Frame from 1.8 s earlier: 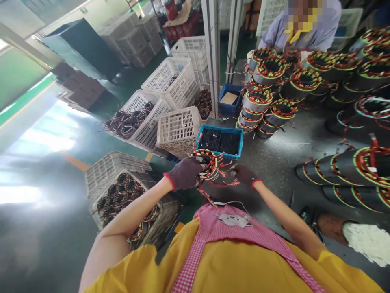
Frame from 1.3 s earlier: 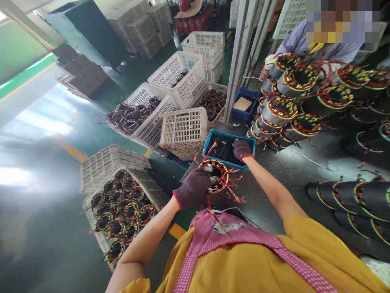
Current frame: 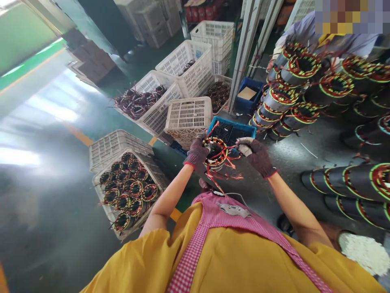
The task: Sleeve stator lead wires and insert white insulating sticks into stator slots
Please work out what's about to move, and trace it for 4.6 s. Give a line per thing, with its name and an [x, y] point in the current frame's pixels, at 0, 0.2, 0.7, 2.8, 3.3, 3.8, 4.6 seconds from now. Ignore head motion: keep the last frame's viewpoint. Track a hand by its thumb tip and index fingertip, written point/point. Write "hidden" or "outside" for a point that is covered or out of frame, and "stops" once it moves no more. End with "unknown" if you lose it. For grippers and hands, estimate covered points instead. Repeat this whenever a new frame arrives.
thin black wire sleeve: [235, 146] [232, 147] [232, 146] [232, 148] [232, 155] stops
left hand: [210, 148]/[207, 136] [209, 148]/[207, 136] [209, 148]/[207, 138] [207, 150]/[210, 142] [209, 151]/[215, 142] stops
right hand: [238, 147]/[236, 144] [237, 147]/[235, 145] [230, 151]/[229, 149] [232, 151]/[232, 150] [236, 158]/[235, 156] [236, 159]/[232, 156] [232, 160]/[232, 158]

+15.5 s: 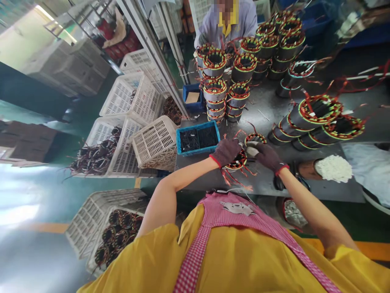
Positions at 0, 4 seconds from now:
left hand: [235, 150]/[235, 150] [228, 161]/[228, 159]
right hand: [247, 150]/[243, 148] [240, 163]/[240, 154]

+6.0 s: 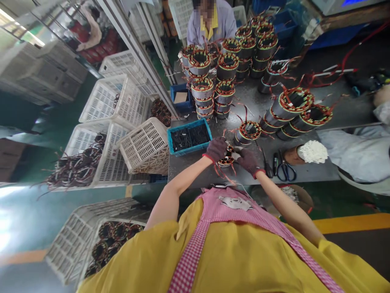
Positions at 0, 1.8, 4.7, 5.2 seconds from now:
wound stator with red lead wires: [226, 155] [226, 157] [255, 126] [255, 126]
left hand: [225, 152]/[226, 149] [229, 164]/[227, 161] [225, 154]/[226, 153] unknown
right hand: [236, 154]/[234, 150] [224, 148]/[225, 148] [232, 159]/[233, 154] [229, 154]/[230, 154]

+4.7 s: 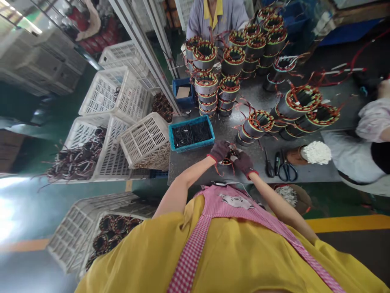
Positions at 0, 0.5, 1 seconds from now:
right hand: [234, 158]/[234, 153] [230, 153]/[231, 152] [231, 149]/[231, 149]

